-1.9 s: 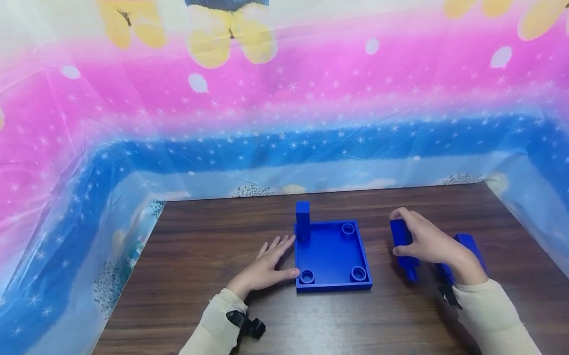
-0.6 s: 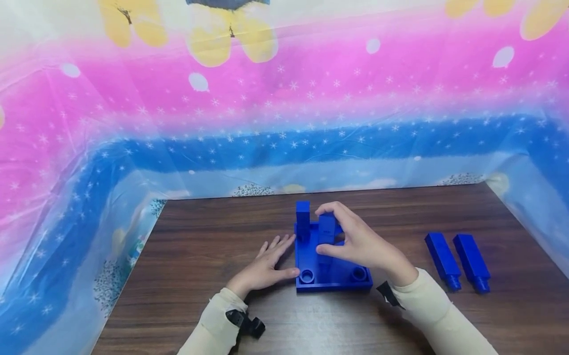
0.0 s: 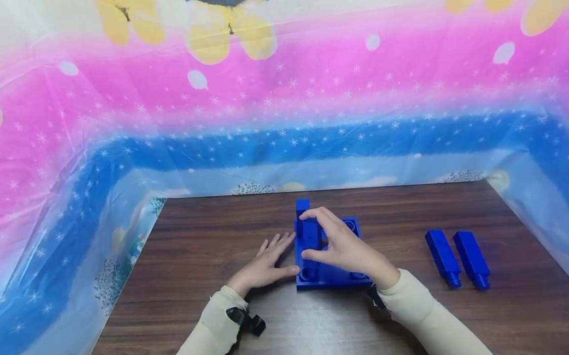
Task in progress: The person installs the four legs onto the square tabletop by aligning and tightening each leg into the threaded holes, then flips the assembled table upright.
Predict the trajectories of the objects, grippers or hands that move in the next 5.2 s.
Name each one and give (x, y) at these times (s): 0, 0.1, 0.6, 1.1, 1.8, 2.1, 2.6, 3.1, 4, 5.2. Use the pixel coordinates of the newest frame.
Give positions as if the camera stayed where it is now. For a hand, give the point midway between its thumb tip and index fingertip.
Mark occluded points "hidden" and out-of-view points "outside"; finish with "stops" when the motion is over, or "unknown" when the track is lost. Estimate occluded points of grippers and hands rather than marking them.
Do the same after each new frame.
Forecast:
blue square table leg: (310, 246) (309, 246) (312, 249) (310, 253) (308, 257) stops
right hand: (295, 232) (294, 233) (296, 237) (300, 244) (298, 251) (299, 253) (298, 253) (297, 255) (296, 254) (294, 259)

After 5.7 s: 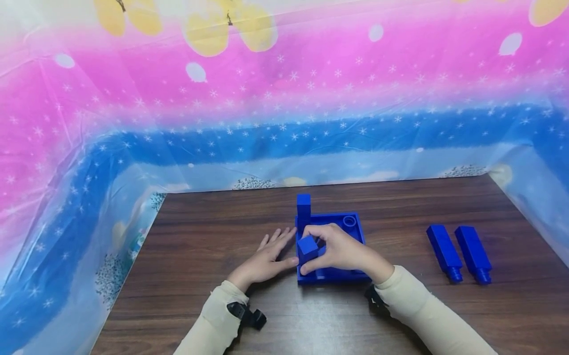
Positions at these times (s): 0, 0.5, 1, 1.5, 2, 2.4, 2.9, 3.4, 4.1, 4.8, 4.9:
right hand: (296, 257) (292, 255) (294, 243) (297, 246) (295, 249) stops

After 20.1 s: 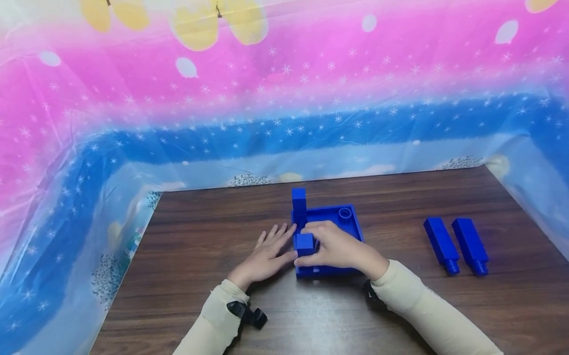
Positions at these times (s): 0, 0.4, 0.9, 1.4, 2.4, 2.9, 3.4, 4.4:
right hand: (290, 250) (287, 251) (296, 240) (311, 230) (354, 225) (379, 223) (397, 224) (413, 236)

